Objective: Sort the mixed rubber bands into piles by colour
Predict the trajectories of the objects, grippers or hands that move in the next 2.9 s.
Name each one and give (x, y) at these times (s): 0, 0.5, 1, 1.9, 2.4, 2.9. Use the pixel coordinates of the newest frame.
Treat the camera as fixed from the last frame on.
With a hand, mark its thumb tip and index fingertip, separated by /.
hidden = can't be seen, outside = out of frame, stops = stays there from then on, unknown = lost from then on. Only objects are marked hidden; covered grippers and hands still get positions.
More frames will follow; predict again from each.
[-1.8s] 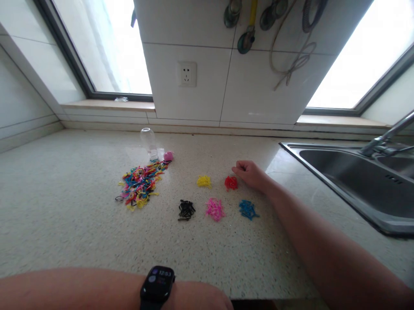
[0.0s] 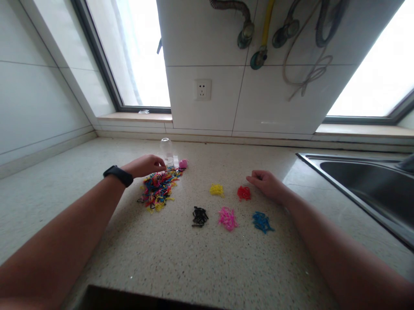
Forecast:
pink rubber band: hidden hidden (213, 185) (216, 197) (217, 200) (222, 208)
left hand: (166, 169)/(164, 170) (183, 169)/(178, 171) (215, 187)/(212, 187) (216, 197)/(211, 197) (217, 200)/(216, 199) (222, 206)/(224, 205)

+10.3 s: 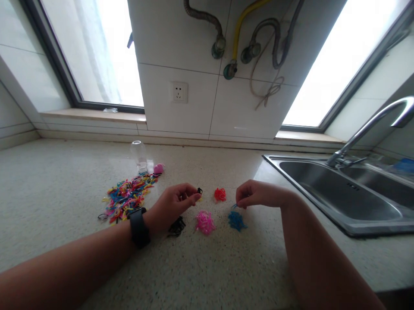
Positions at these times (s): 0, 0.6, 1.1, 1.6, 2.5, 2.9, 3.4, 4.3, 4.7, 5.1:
black rubber band: (200, 191) (201, 193) (202, 194) (203, 195) (201, 190) (197, 193) (187, 216) hidden hidden hidden
black rubber band: (201, 193) (202, 194) (203, 195) (205, 193) (210, 187) (210, 185) (210, 187) (210, 187) (215, 182) (215, 183)
left hand: (201, 196)/(198, 199) (202, 199)/(199, 200) (203, 200)/(201, 203) (202, 198)/(201, 201) (198, 190)/(200, 196) (193, 192)/(192, 202) (186, 212)/(179, 218) (183, 204)/(173, 210) (185, 203)/(174, 209) (184, 199)/(173, 205)
right hand: (238, 206)/(239, 207) (234, 199)/(242, 204) (205, 195)/(204, 193) (206, 195)/(208, 195) (212, 186)/(215, 187) (213, 183)/(215, 185) (212, 186)/(214, 187) (213, 185)/(214, 187) (218, 179)/(220, 184) (219, 179)/(220, 185)

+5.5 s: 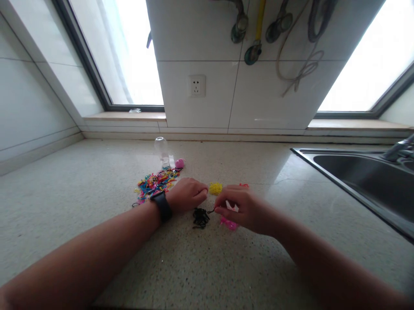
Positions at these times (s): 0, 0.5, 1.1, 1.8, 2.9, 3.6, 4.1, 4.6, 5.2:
left hand: (206, 192)/(197, 199) (206, 193)/(198, 200) (203, 191)/(197, 193) (165, 167)/(163, 163) (169, 166)/(168, 162) stops
right hand: (218, 210)/(219, 211) (205, 228)/(207, 225) (243, 172)/(242, 180) (243, 171)/(242, 178) (240, 172)/(241, 180) stops

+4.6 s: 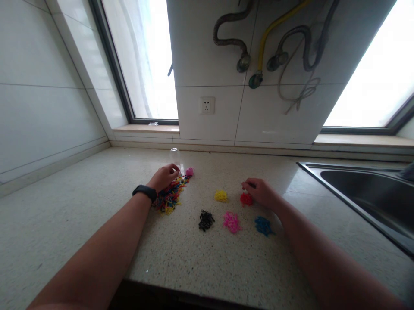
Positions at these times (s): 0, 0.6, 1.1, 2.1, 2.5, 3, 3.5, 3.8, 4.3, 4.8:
pink rubber band: hidden (179, 171) (208, 174) (234, 203) (233, 214) hidden hidden hidden hidden hidden
right hand: (243, 184)/(243, 191) (243, 184)/(244, 191) (243, 183)/(244, 190) (244, 184)/(244, 190) (244, 184)/(244, 190) (244, 184)/(243, 190) (241, 184)/(242, 189) (221, 182)/(221, 185) (186, 188)/(187, 186) (187, 185)/(189, 186)

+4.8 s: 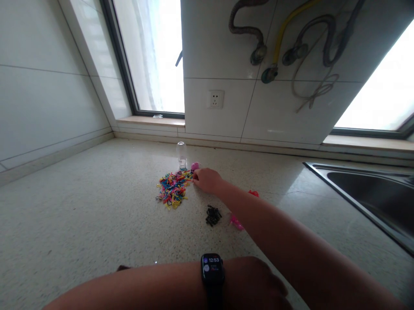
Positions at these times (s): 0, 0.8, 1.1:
red rubber band: hidden (205, 175) (256, 176)
right hand: (193, 180)/(195, 181) (209, 175)/(209, 177) (257, 179)/(256, 182)

